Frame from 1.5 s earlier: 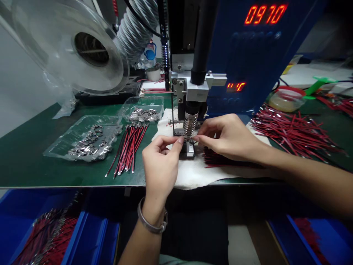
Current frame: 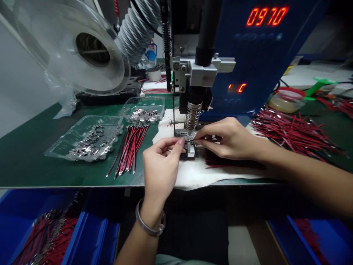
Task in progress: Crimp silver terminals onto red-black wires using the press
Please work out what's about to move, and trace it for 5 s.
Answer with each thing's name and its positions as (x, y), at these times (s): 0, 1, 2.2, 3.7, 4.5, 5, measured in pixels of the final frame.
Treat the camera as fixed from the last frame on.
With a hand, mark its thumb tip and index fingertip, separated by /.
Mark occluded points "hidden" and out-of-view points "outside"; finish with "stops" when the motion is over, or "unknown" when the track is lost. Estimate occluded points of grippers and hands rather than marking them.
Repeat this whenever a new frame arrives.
left hand: (186, 140)/(184, 143) (184, 140)/(184, 143) (183, 140)/(183, 144) (181, 138)/(182, 136) (181, 138)/(180, 134) (182, 138)/(181, 137)

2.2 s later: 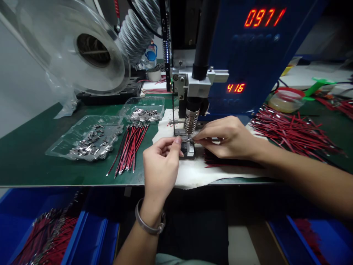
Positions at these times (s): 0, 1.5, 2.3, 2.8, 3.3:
left hand: (183, 139)/(182, 144) (180, 137)/(182, 135) (180, 137)/(180, 134) (181, 137)/(181, 137) (175, 136)/(176, 142)

